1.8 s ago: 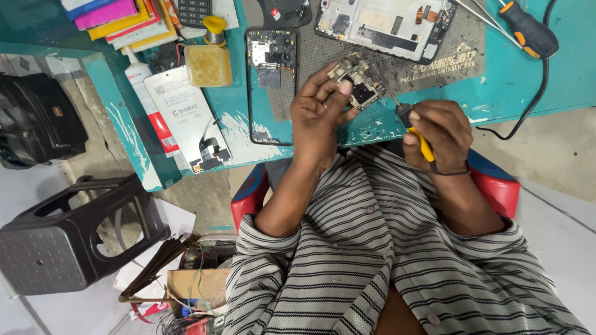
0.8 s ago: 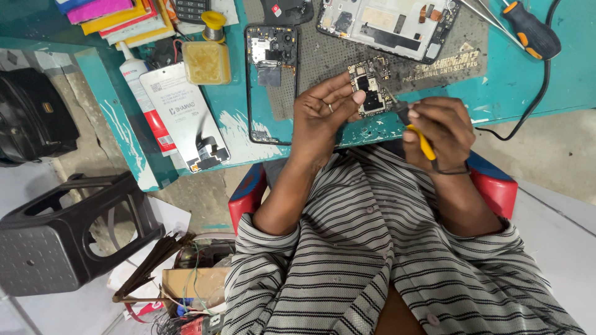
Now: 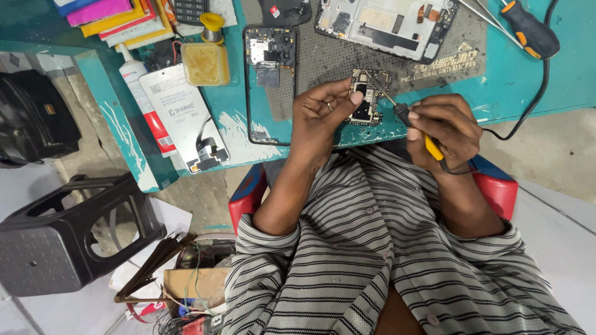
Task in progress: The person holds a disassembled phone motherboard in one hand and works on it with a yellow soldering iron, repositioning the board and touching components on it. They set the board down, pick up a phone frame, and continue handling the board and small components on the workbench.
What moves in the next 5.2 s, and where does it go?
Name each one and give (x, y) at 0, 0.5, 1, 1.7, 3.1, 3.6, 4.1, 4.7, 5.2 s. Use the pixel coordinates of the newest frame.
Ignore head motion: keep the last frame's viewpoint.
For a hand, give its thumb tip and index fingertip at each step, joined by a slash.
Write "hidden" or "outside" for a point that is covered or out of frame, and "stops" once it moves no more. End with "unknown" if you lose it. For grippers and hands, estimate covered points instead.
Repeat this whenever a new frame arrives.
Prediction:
phone motherboard: (368, 96) (368, 96) (367, 95) (367, 95) (366, 94) (366, 94) (365, 93) (365, 93) (352, 86)
yellow soldering iron: (413, 125) (411, 124) (408, 123) (407, 124) (407, 123) (405, 123) (404, 122) (405, 121) (451, 123)
left hand: (357, 99)/(355, 82) (355, 99)/(353, 80) (354, 98)/(352, 79) (355, 99)/(353, 79) (354, 97)/(351, 76) (354, 97)/(351, 76) (354, 96)/(352, 75) (354, 97)/(352, 76) (337, 83)/(340, 70)
right hand: (406, 124)/(412, 117) (406, 123)/(409, 116) (398, 124)/(406, 117) (398, 124)/(404, 117) (396, 124)/(411, 123) (396, 124)/(410, 125) (395, 123)/(409, 124) (396, 121)/(411, 122) (451, 134)/(473, 112)

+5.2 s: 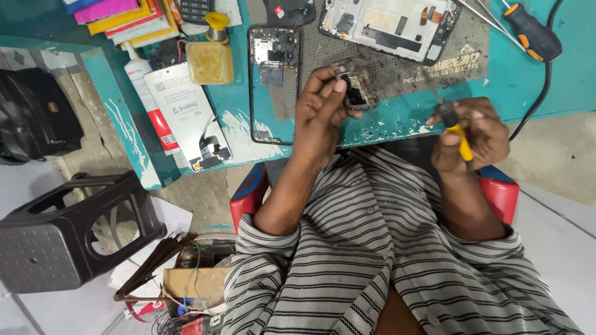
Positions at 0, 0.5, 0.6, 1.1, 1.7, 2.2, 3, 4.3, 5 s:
phone motherboard: (355, 87) (339, 97) (337, 93) (351, 53) (376, 44) (372, 63) (374, 78) (370, 89) (388, 82)
yellow soldering iron: (453, 125) (459, 116) (460, 112) (454, 100) (593, 17) (566, 47) (562, 61) (554, 67) outside
left hand: (340, 84)/(343, 71) (335, 80)/(335, 84) (332, 77)/(336, 74) (338, 76)/(337, 60) (340, 66)/(329, 41) (337, 91)/(324, 64) (335, 110)/(326, 80) (333, 122)/(321, 92) (349, 102)/(336, 74)
right hand: (452, 136)/(475, 114) (462, 129)/(478, 103) (465, 130)/(475, 98) (444, 104)/(451, 86) (572, 31)/outside (541, 51)/(567, 16) (531, 81)/(563, 31) (529, 86)/(558, 43) (444, 60)/outside

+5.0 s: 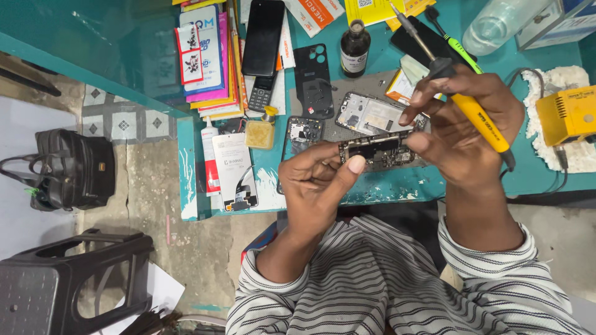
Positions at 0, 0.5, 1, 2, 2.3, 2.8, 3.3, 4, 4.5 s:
phone motherboard: (380, 152) (384, 144) (387, 139) (377, 141) (381, 139) (378, 141) (340, 154) (362, 164) (353, 162)
yellow soldering iron: (456, 90) (453, 98) (454, 118) (456, 126) (459, 124) (455, 130) (530, 152) (558, 186) outside
left hand: (354, 165)/(346, 146) (364, 167)/(360, 162) (349, 165)/(329, 127) (349, 163)/(330, 131) (359, 170)/(338, 132) (353, 162)/(337, 135) (330, 171)/(313, 147) (355, 177)/(339, 152) (347, 176)/(334, 152)
right hand: (413, 139)/(446, 86) (451, 136)/(453, 93) (416, 137)/(448, 112) (415, 142)/(447, 120) (417, 140)/(455, 118) (413, 144)/(450, 122) (525, 164)/(526, 147) (571, 193)/(554, 191) outside

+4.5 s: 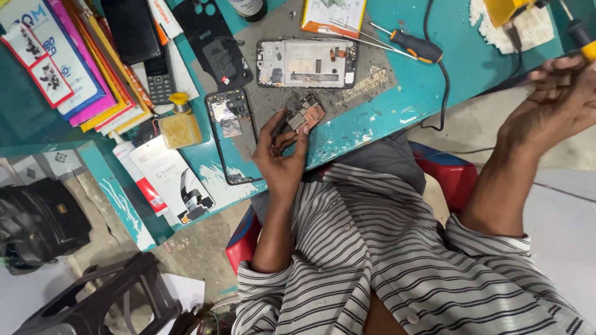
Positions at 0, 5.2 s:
left hand: (303, 131)/(280, 111) (317, 130)/(304, 114)
right hand: outside/(567, 68) (528, 22)/outside

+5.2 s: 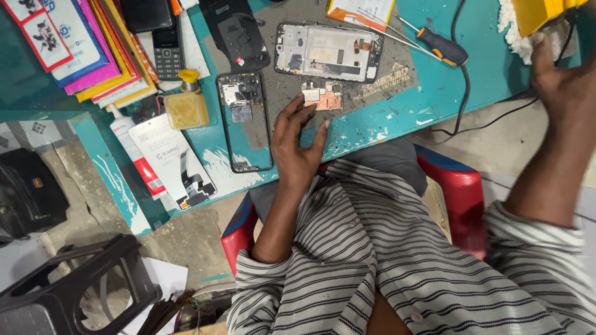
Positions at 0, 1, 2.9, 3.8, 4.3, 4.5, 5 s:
left hand: (324, 124)/(312, 106) (327, 123)/(315, 105) (330, 134)/(314, 118) (306, 135)/(301, 130) (324, 122)/(320, 89) (328, 117)/(317, 83) (324, 115)/(309, 89)
right hand: (544, 36)/(573, 9) (530, 33)/(551, 10) (492, 62)/(513, 53) (355, 95)/(359, 91) (384, 69)/(380, 59) (382, 64)/(377, 52) (380, 57)/(383, 45)

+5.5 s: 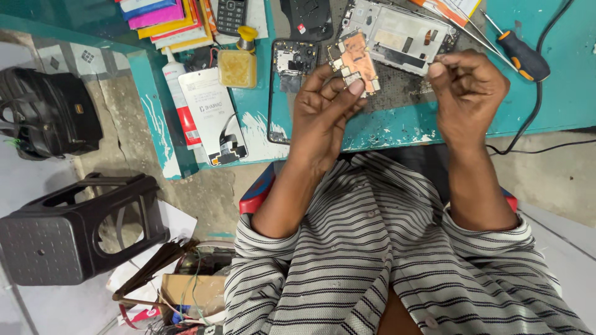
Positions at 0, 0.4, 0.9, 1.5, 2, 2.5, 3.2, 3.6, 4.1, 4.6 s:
phone motherboard: (354, 64) (363, 75) (372, 89) (380, 98) (393, 93) (341, 86) (375, 104) (378, 112) (379, 118) (387, 127)
tiny dark phone component: (437, 61) (429, 61) (447, 71) (457, 87) (420, 89) (423, 91) (408, 117) (406, 122) hidden hidden
left hand: (355, 88)/(344, 68) (362, 99)/(356, 81) (360, 105)/(333, 62) (370, 126)/(369, 122) (393, 136)/(385, 116) (333, 90)/(332, 71) (381, 115)/(379, 87) (386, 120)/(386, 91) (394, 141)/(389, 96) (401, 142)/(398, 114)
right hand: (433, 64)/(443, 59) (434, 67)/(442, 62) (448, 79)/(459, 70) (460, 95)/(460, 84) (424, 98)/(429, 84) (423, 100)/(434, 90) (413, 128)/(416, 110) (417, 137)/(415, 121) (421, 138)/(420, 122) (422, 139)/(441, 124)

